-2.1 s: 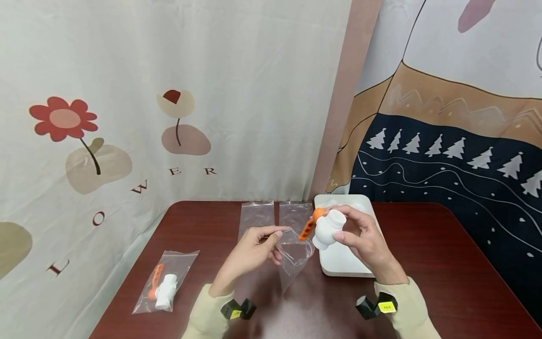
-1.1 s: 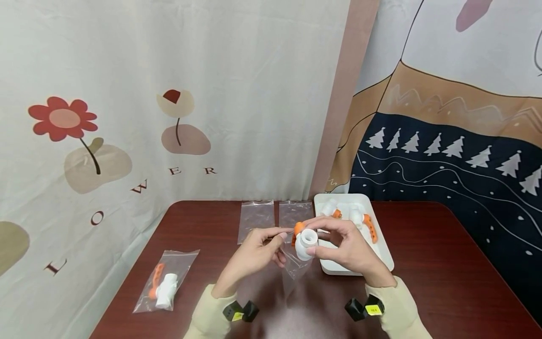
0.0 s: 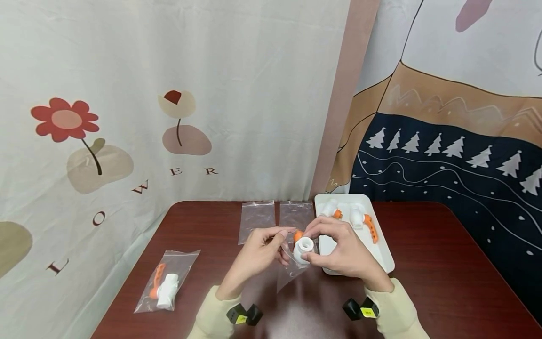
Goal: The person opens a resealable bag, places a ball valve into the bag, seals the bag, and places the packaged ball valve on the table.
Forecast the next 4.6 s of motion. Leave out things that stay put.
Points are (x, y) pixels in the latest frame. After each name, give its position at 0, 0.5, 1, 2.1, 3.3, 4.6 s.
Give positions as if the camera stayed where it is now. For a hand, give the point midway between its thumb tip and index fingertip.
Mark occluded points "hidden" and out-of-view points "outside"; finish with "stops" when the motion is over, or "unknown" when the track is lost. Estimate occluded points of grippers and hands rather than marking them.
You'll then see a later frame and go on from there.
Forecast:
white ball valve with orange handle: (302, 249) (299, 252) (295, 257) (306, 269) (294, 256) (301, 255)
clear resealable plastic bag: (292, 264) (293, 258) (292, 259) (306, 271) (299, 257) (304, 256)
left hand: (286, 233) (285, 234) (283, 233) (289, 248) (282, 245) (279, 242)
right hand: (296, 250) (295, 253) (293, 253) (303, 259) (316, 256) (319, 246)

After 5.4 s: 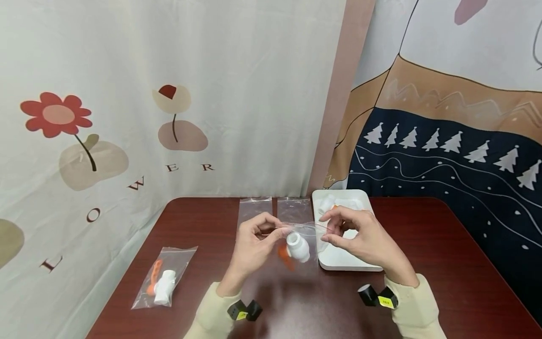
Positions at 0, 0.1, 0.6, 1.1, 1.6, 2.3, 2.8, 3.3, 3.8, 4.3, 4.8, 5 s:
white ball valve with orange handle: (296, 249) (295, 252) (300, 262) (300, 261) (298, 258) (299, 259) (296, 255) (291, 249) (286, 245) (290, 249) (298, 262) (297, 261)
clear resealable plastic bag: (296, 250) (297, 252) (296, 261) (296, 260) (295, 258) (296, 259) (294, 255) (289, 250) (287, 245) (288, 249) (296, 260) (296, 259)
left hand: (281, 232) (282, 232) (291, 240) (292, 241) (286, 236) (287, 237) (281, 233) (273, 226) (266, 223) (275, 229) (291, 239) (291, 239)
right hand: (315, 233) (312, 232) (292, 243) (293, 244) (292, 243) (292, 242) (295, 240) (299, 238) (304, 236) (306, 237) (291, 243) (291, 243)

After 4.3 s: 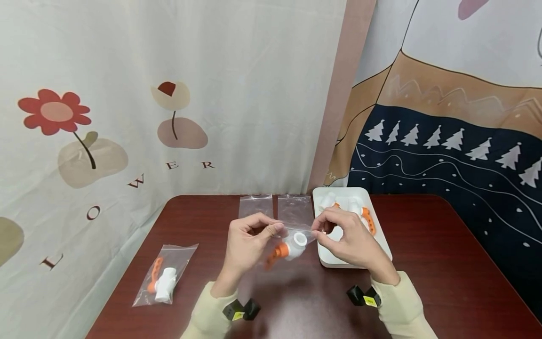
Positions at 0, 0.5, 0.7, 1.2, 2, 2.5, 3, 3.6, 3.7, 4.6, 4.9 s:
white ball valve with orange handle: (290, 247) (299, 260) (298, 259) (299, 259) (288, 247) (297, 243) (307, 244) (306, 240) (304, 239) (257, 241) (242, 247)
clear resealable plastic bag: (289, 247) (296, 258) (297, 257) (298, 257) (288, 245) (295, 243) (298, 245) (297, 239) (296, 239) (253, 242) (235, 249)
left hand: (276, 227) (292, 237) (292, 237) (290, 235) (268, 221) (269, 219) (281, 221) (293, 238) (291, 237) (244, 239) (229, 243)
right hand: (306, 235) (292, 241) (292, 241) (293, 241) (304, 237) (311, 231) (315, 218) (317, 215) (316, 215) (330, 252) (338, 264)

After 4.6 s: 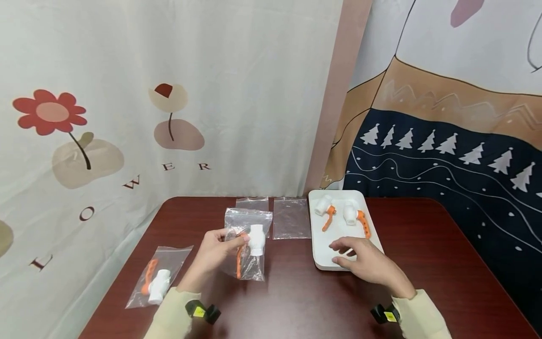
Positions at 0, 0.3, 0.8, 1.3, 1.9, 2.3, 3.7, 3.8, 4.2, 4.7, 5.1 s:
white ball valve with orange handle: (252, 243) (237, 249) (222, 266) (220, 274) stops
clear resealable plastic bag: (247, 244) (230, 251) (215, 269) (213, 278) (213, 282) stops
clear resealable plastic bag: (252, 205) (252, 205) (252, 205) (252, 205) (252, 205) (252, 205) (249, 219) (249, 219) (249, 224) stops
left hand: (239, 241) (224, 245) (210, 263) (207, 272) (194, 267) (200, 258) (250, 221) (249, 222) (248, 230) (244, 221) (235, 213)
right hand: (325, 254) (332, 267) stops

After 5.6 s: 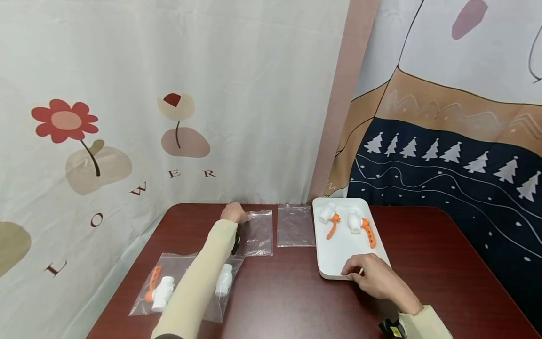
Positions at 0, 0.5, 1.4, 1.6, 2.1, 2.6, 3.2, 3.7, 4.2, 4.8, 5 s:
clear resealable plastic bag: (256, 233) (255, 235) (250, 229) (250, 227) (248, 227) (249, 226) (260, 235) (283, 250) (293, 263) stops
left hand: (237, 218) (237, 219) (237, 210) (238, 206) (236, 204) (237, 203) (251, 213) (271, 229) (288, 241) (289, 240) (286, 236)
right hand: (338, 278) (340, 277) (339, 278) (339, 278) (340, 277) (339, 277) (327, 263) (313, 243) (302, 247) stops

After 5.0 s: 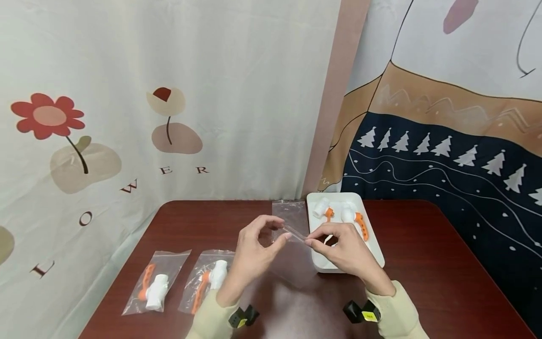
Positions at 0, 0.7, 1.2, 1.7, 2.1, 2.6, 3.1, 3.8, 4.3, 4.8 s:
left hand: (280, 231) (295, 248) (291, 251) (292, 255) (290, 256) (283, 254) (272, 259) (269, 251) (281, 239) (271, 233)
right hand: (299, 245) (295, 252) (294, 249) (291, 253) (291, 254) (296, 253) (307, 253) (310, 254) (306, 251) (299, 242)

